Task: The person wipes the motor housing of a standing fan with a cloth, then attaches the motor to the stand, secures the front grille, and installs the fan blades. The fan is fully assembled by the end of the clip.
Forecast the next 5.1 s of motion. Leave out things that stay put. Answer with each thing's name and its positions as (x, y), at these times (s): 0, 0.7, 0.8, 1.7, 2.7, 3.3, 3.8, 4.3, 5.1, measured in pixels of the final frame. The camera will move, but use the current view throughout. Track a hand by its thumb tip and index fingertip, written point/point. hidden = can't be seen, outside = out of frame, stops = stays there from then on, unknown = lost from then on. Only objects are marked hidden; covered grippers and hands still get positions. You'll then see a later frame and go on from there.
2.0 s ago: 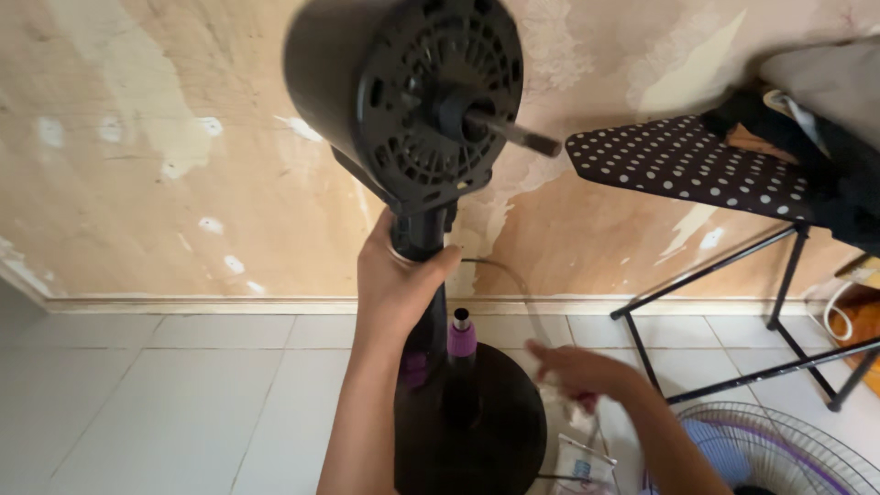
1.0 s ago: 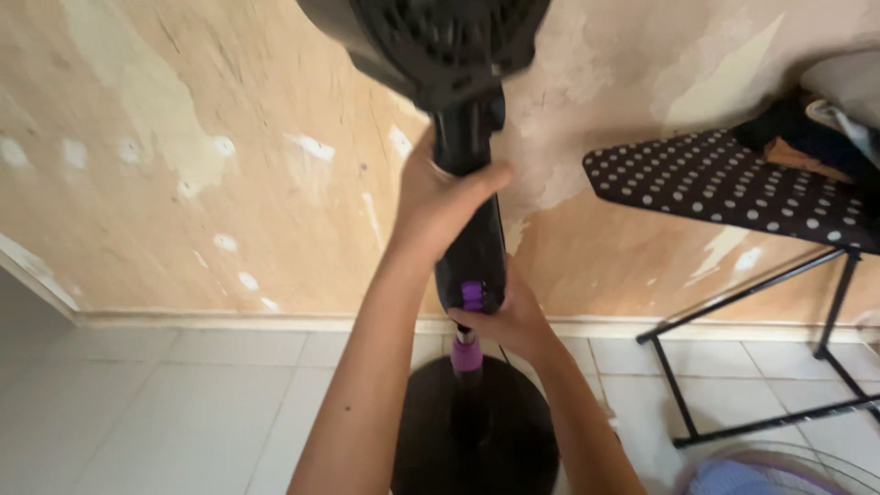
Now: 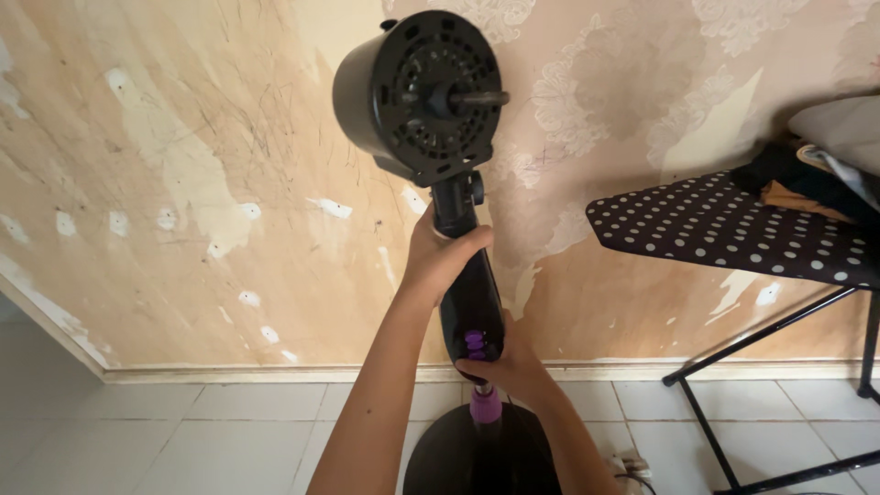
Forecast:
black fan motor with control column: (447, 176) (466, 184) (467, 184) (467, 201) (476, 207) stops
white cleaning wipe: hidden hidden hidden hidden hidden outside outside (534, 275) (490, 282)
left hand: (489, 235)/(473, 209) (504, 240)/(484, 211) (502, 242)/(479, 211) (505, 253)/(485, 213) (426, 400)/(428, 426) outside outside (458, 361)/(431, 319) (430, 322)/(462, 311)
right hand: (459, 366)/(481, 309) (467, 369)/(475, 316) (468, 368)/(475, 317) (472, 375)/(483, 321) (558, 371)/(565, 368) (525, 472)/(525, 478) outside/(471, 493) (520, 285)/(534, 264) (478, 333)/(490, 293)

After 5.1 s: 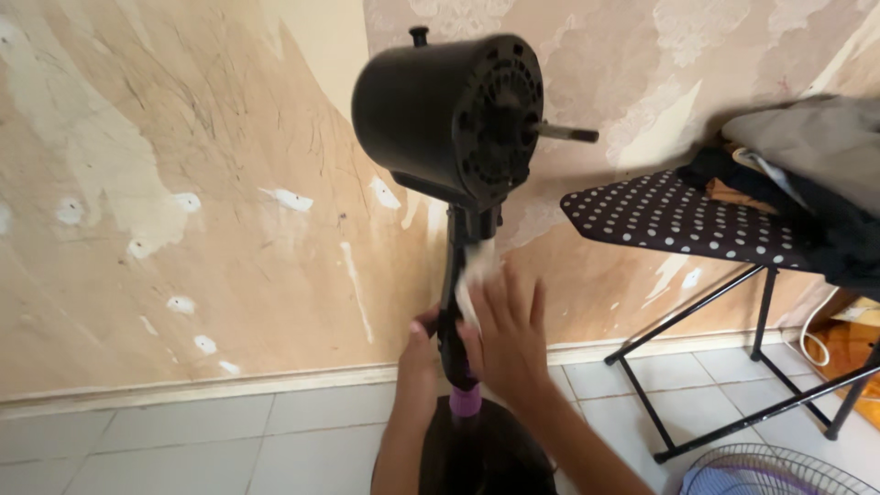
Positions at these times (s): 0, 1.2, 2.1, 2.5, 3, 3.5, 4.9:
white cleaning wipe: (476, 275) (470, 288) (503, 364) (445, 393) (462, 392) (457, 390) (449, 239)
left hand: (414, 318)/(443, 306) (405, 319)/(443, 309) (405, 324)/(442, 311) (401, 325)/(445, 309) (397, 325)/(444, 305) (408, 323)/(445, 305) (447, 287)/(452, 268)
right hand: (466, 326)/(477, 285) (468, 337)/(473, 303) (499, 402)/(495, 374) (470, 414)/(461, 390) (485, 415)/(473, 383) (493, 405)/(474, 379) (486, 340)/(506, 293)

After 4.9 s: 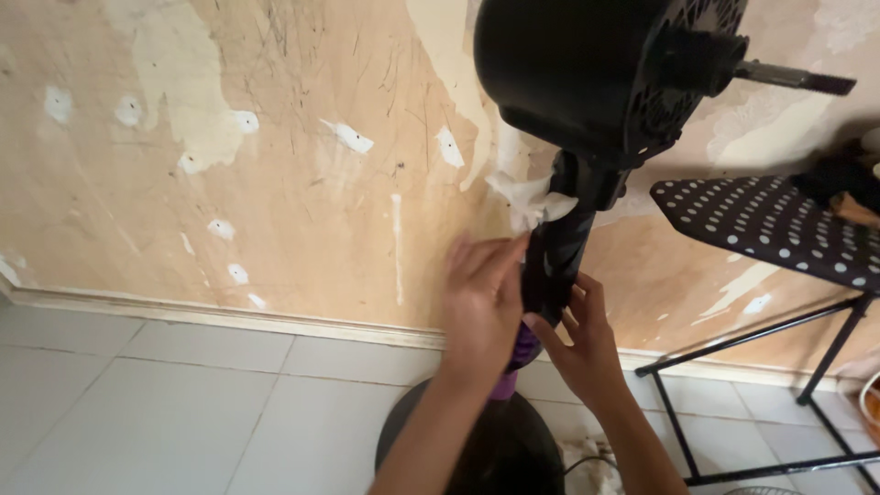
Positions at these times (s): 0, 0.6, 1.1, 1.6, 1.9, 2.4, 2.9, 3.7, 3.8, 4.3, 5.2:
white cleaning wipe: (528, 201) (532, 200) (532, 249) (489, 340) (493, 310) (498, 374) (528, 336) (604, 241) (591, 273) (584, 287) (510, 369)
left hand: (514, 256)/(525, 235) (513, 191)/(529, 165) (529, 243)/(527, 215) (492, 333)/(493, 313) (490, 315)/(494, 285) (492, 373)/(490, 346) (558, 392)/(551, 390) (505, 289)/(496, 251) (503, 287)/(493, 250) (499, 291)/(486, 261) (501, 293)/(488, 264)
right hand: (533, 323)/(565, 275) (531, 319)/(560, 283) (533, 320)/(563, 286) (536, 321)/(566, 292) (534, 319)/(564, 292) (526, 320)/(558, 292) (540, 324)/(556, 292) (576, 265)/(573, 233) (566, 296)/(566, 267) (553, 308)/(561, 298) (508, 388)/(502, 371)

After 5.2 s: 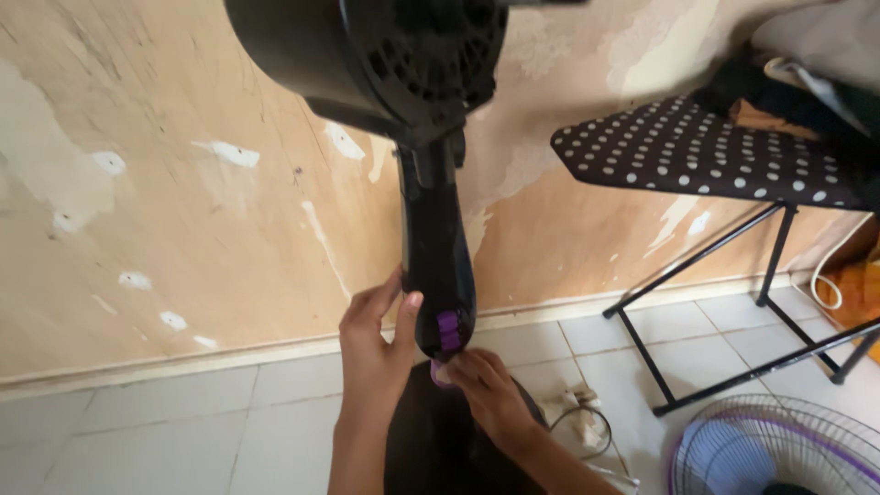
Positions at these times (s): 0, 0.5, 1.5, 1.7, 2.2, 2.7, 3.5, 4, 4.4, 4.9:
white cleaning wipe: (440, 371) (444, 374) (463, 379) (485, 398) (587, 375) (579, 413) stops
black wire fan grille: (784, 461) (784, 461) (784, 461) (784, 461) (784, 461) (784, 461) (784, 461) outside outside outside
left hand: (416, 296)/(399, 267) (418, 298)/(400, 272) (422, 304)/(404, 279) (422, 316)/(387, 285) (430, 369)/(405, 360) (459, 387)/(450, 377) (546, 445)/(545, 401) outside outside/(653, 492) (712, 489)/(722, 458)
right hand: (460, 382)/(448, 368) (456, 377)/(462, 367) (462, 396)/(471, 354) (508, 413)/(500, 391) (587, 378)/(587, 390) (642, 385)/(632, 403) (756, 424)/(730, 427) outside outside outside

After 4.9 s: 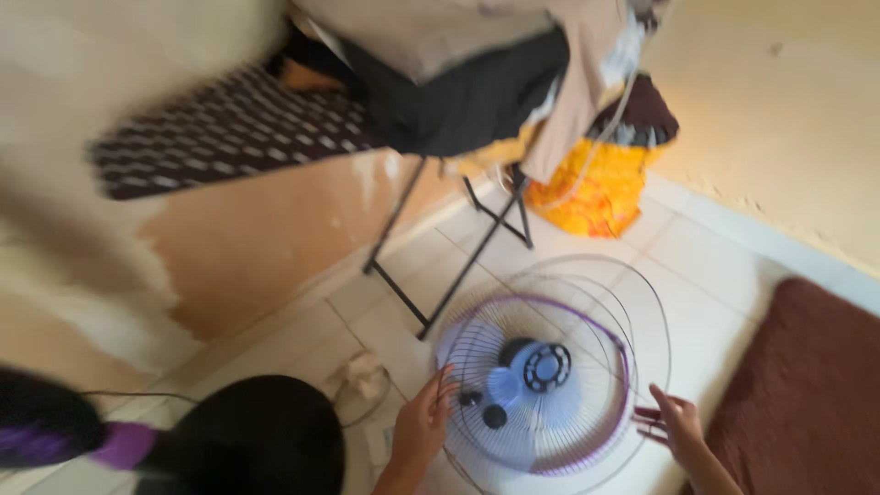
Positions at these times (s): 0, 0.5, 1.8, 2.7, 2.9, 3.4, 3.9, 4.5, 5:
black wire fan grille: (546, 367) outside hidden hidden hidden hidden hidden hidden hidden
left hand: (447, 395)/(449, 365) (189, 487)/(187, 413) unknown
right hand: (647, 381)/(646, 391) (582, 307)/(567, 307) (66, 400)/(53, 384) outside outside (55, 393)/(55, 355) (31, 237)/(20, 230) outside outside

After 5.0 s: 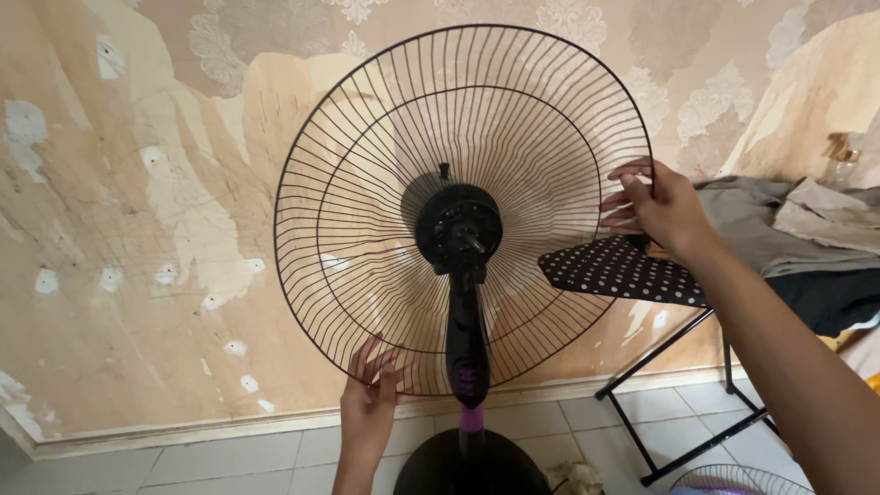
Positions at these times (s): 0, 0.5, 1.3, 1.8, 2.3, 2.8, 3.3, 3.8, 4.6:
left hand: (388, 365)/(378, 337) (398, 372)/(389, 341) (388, 362)/(386, 339) (384, 356)/(386, 340) (380, 355)/(382, 342) (383, 359)/(386, 342) (381, 357)/(382, 342) (381, 363)/(290, 356) (456, 255)/(449, 221)
right hand: (625, 177)/(614, 178) (613, 162)/(602, 167) (593, 151)/(589, 159) (515, 232)/(526, 172) (465, 253)/(462, 212) (461, 250)/(461, 222) (457, 252)/(463, 222) (463, 252)/(463, 224) (475, 256)/(471, 231)

